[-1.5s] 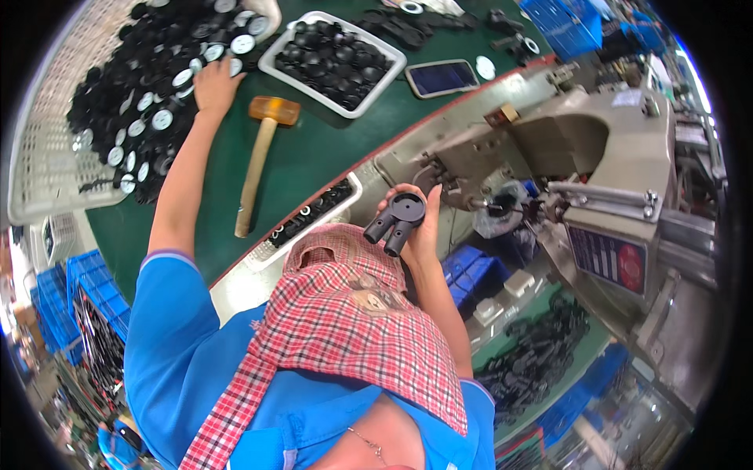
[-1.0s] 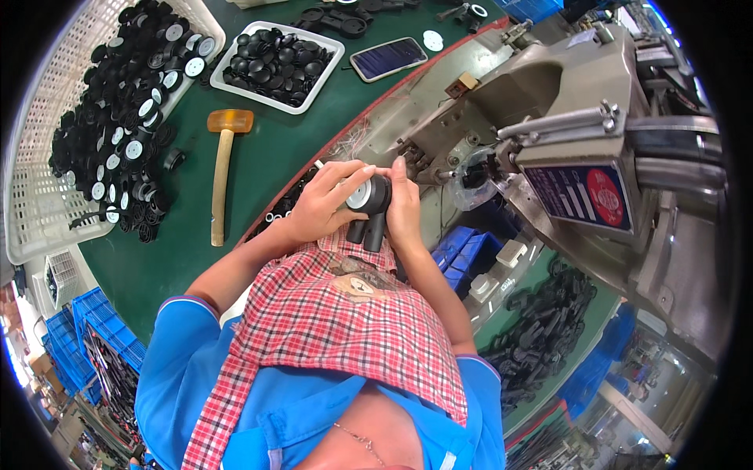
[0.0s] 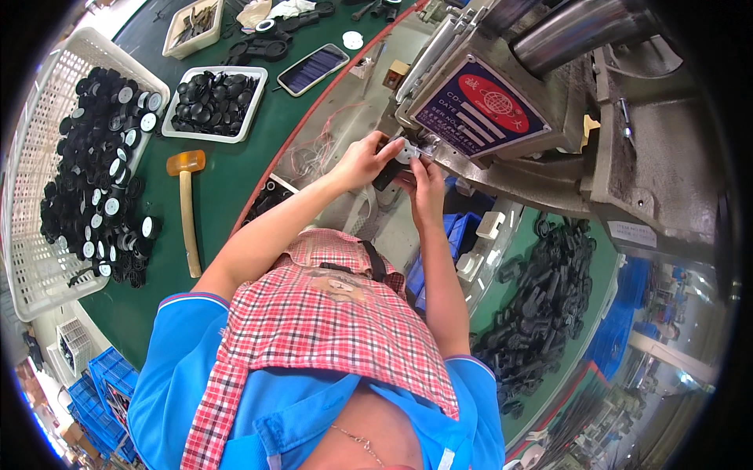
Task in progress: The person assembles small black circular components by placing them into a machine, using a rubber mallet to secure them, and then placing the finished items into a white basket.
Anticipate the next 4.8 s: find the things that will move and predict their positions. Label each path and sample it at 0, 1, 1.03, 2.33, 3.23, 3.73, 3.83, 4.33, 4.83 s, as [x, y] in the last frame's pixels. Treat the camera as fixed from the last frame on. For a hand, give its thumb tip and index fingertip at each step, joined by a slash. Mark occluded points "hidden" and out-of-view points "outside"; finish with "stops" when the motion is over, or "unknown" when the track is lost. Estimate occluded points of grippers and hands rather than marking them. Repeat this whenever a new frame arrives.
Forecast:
black two-pronged plastic housing: [394, 164] [377, 167] [375, 167] [191, 174] stops
black round insert with silver face: [405, 152] [406, 156] [407, 156] [231, 177] stops
left hand: [399, 144]/[387, 144] [384, 168]/[369, 180] [384, 166]/[368, 179] [221, 123]/[213, 122] [354, 115]/[364, 119] outside [317, 8]/[325, 12] [248, 148]/[252, 149] [230, 173]/[228, 179]
right hand: [414, 158]/[410, 153] [400, 199]/[395, 198] [399, 198]/[394, 198] [430, 155]/[434, 153] [380, 128]/[376, 119] [426, 158]/[430, 150] [423, 155]/[427, 147] [431, 148]/[436, 140] [417, 157]/[413, 155]

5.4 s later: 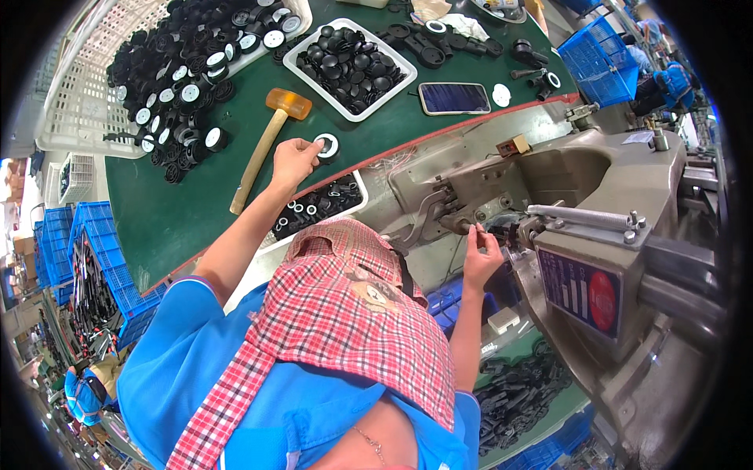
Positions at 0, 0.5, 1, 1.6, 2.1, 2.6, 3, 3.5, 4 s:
amber rubber mallet with wooden handle: [268, 135] [268, 135] [268, 135] [268, 135] [258, 130] [280, 166] [269, 126] [277, 120] [267, 134]
black two-pronged plastic housing: [321, 154] [321, 154] [302, 138] [302, 136] [286, 138] [280, 144] [294, 176] hidden hidden
black round insert with silver face: [326, 146] [326, 146] [321, 144] [321, 143] [320, 144] [322, 142] [336, 184] hidden hidden
small black round cap: [325, 146] [328, 145] [323, 145] [323, 144] [322, 144] [331, 166] [339, 184] hidden hidden
left hand: [323, 143]/[317, 153] [326, 144]/[319, 155] [320, 144]/[308, 153] [323, 141]/[307, 150] [274, 130]/[267, 123] [296, 160]/[281, 160] [281, 134]/[268, 127] [286, 122]/[276, 102] [394, 273]/[407, 260]
right hand: [474, 229]/[478, 226] [356, 189]/[365, 157] [315, 159]/[330, 134] [315, 161]/[330, 134] [315, 162]/[330, 135] [317, 160]/[329, 132] [331, 203]/[339, 184] [380, 259]/[393, 246] [435, 398]/[448, 408]

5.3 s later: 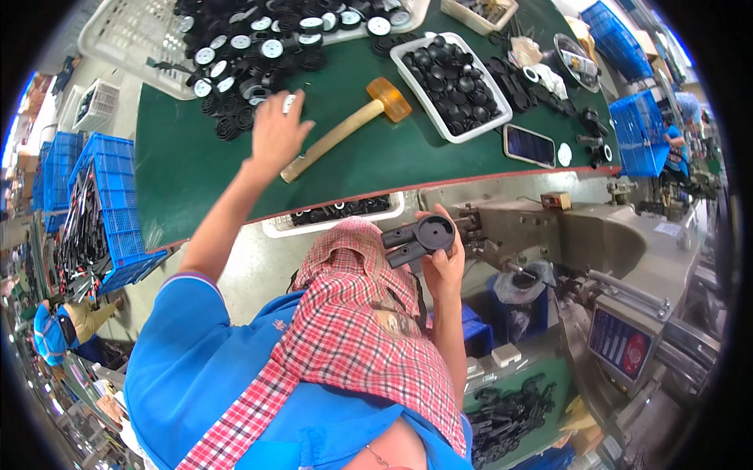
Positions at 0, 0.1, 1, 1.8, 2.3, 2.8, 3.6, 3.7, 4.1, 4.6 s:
black two-pronged plastic housing: [421, 239] [426, 237] [491, 275] [519, 272] [519, 270] [517, 270] [390, 160] stops
black round insert with silver face: [289, 105] [286, 99] [481, 260] [529, 269] [530, 270] [528, 273] [401, 155] stops
small black round cap: hidden hidden hidden hidden hidden hidden hidden hidden [432, 85] [389, 149]
left hand: [311, 125]/[308, 103] [302, 111]/[301, 88] [486, 241]/[496, 232] [527, 256]/[517, 250] [505, 255]/[489, 250] [507, 257]/[491, 248] [396, 131]/[392, 119] [424, 115]/[422, 102] [439, 93]/[430, 88] [389, 145]/[388, 142]
right hand: [439, 253]/[436, 207] [449, 251]/[438, 204] [467, 278]/[498, 241] [526, 275]/[523, 267] [499, 295]/[495, 284] [483, 288]/[477, 281] [512, 274]/[516, 274] [512, 274]/[518, 273] [517, 270]/[529, 269] [527, 278]/[525, 272]

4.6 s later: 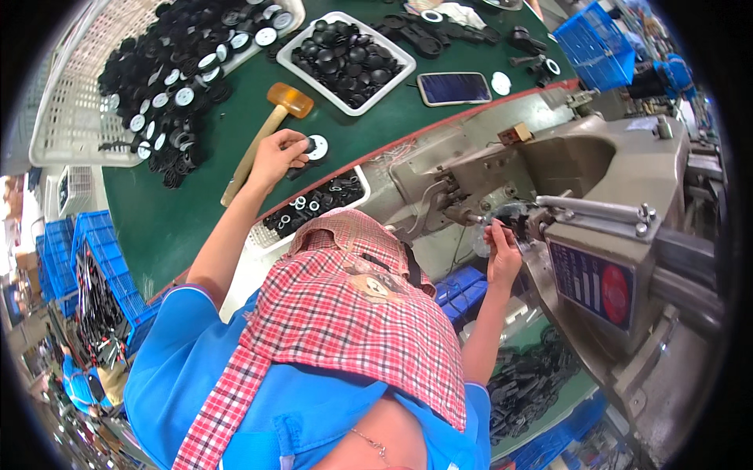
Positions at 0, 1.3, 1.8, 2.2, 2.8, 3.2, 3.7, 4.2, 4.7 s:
amber rubber mallet with wooden handle: [265, 132] [265, 132] [265, 132] [262, 132] [279, 175] [259, 132] [266, 120] [261, 133] [261, 133]
black two-pronged plastic housing: [306, 155] [315, 152] [315, 150] [306, 150] [311, 152] [325, 198] hidden hidden hidden
black round insert with silver face: [315, 147] [312, 146] [312, 144] [311, 144] [316, 147] [337, 189] hidden hidden hidden
small black round cap: [308, 145] [313, 147] [313, 145] [312, 144] [329, 171] [339, 188] hidden hidden hidden
left hand: [306, 142]/[306, 139] [314, 147]/[300, 159] [316, 144]/[301, 159] [273, 134]/[260, 128] [289, 181]/[271, 183] [268, 138]/[256, 134] [276, 124]/[259, 104] [394, 231]/[399, 212] [383, 255]/[389, 243]
right hand: [497, 225]/[493, 219] [312, 167]/[317, 132] [311, 164]/[318, 130] [312, 165]/[317, 131] [315, 163]/[319, 131] [335, 205]/[341, 189] [381, 248]/[389, 234] [458, 381]/[466, 385] [453, 380]/[477, 379]

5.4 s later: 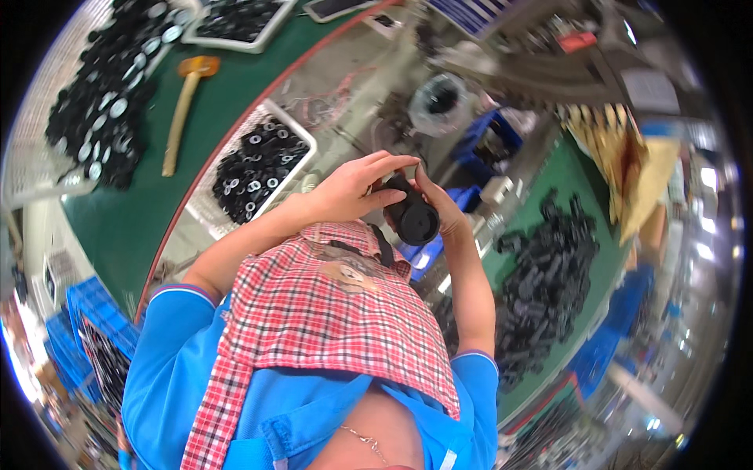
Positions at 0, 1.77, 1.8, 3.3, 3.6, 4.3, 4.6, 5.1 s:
black two-pronged plastic housing: [408, 210] [365, 121] [366, 121] [422, 106] [423, 106] [369, 89] [238, 113] [238, 107]
black round insert with silver face: hidden [357, 97] [358, 97] [436, 98] [437, 100] [389, 82] [246, 101] [242, 95]
left hand: [392, 188]/[406, 159] [364, 111]/[367, 85] [364, 111]/[367, 85] [407, 104]/[389, 120] [408, 103]/[388, 120] [344, 88]/[335, 99] [232, 112]/[218, 130] [243, 28]/[240, 29]
right hand: [422, 165]/[388, 185] [403, 82]/[358, 94] [405, 82]/[359, 93] [446, 124]/[438, 119] [429, 155]/[421, 154] [445, 121]/[449, 120] [448, 124]/[452, 123] [454, 111]/[461, 108]

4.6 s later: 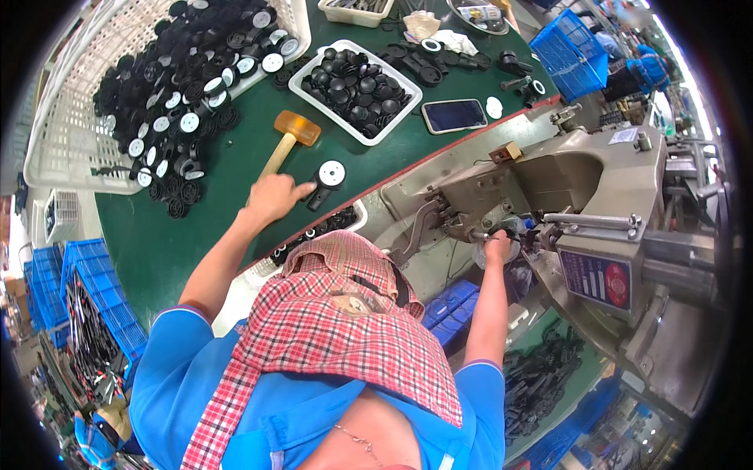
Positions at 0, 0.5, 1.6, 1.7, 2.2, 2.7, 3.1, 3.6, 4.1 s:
amber rubber mallet with wooden handle: [275, 160] [275, 160] [275, 160] [275, 160] [275, 160] [275, 160] [276, 159] [300, 186] [278, 153]
left hand: [317, 182]/[296, 190] [353, 96]/[348, 94] [326, 166]/[321, 169] [327, 167]/[320, 171] [330, 167]/[322, 183] [331, 167]/[316, 179] [292, 150]/[270, 140] [307, 192]/[288, 195] [292, 162]/[272, 164]
right hand: [491, 241]/[494, 240] [500, 233]/[507, 230] [489, 238]/[492, 236] [482, 242]/[487, 243] [334, 187]/[337, 153] [326, 189]/[332, 157] [325, 188]/[332, 156] [328, 187]/[336, 154] [333, 191]/[342, 162]

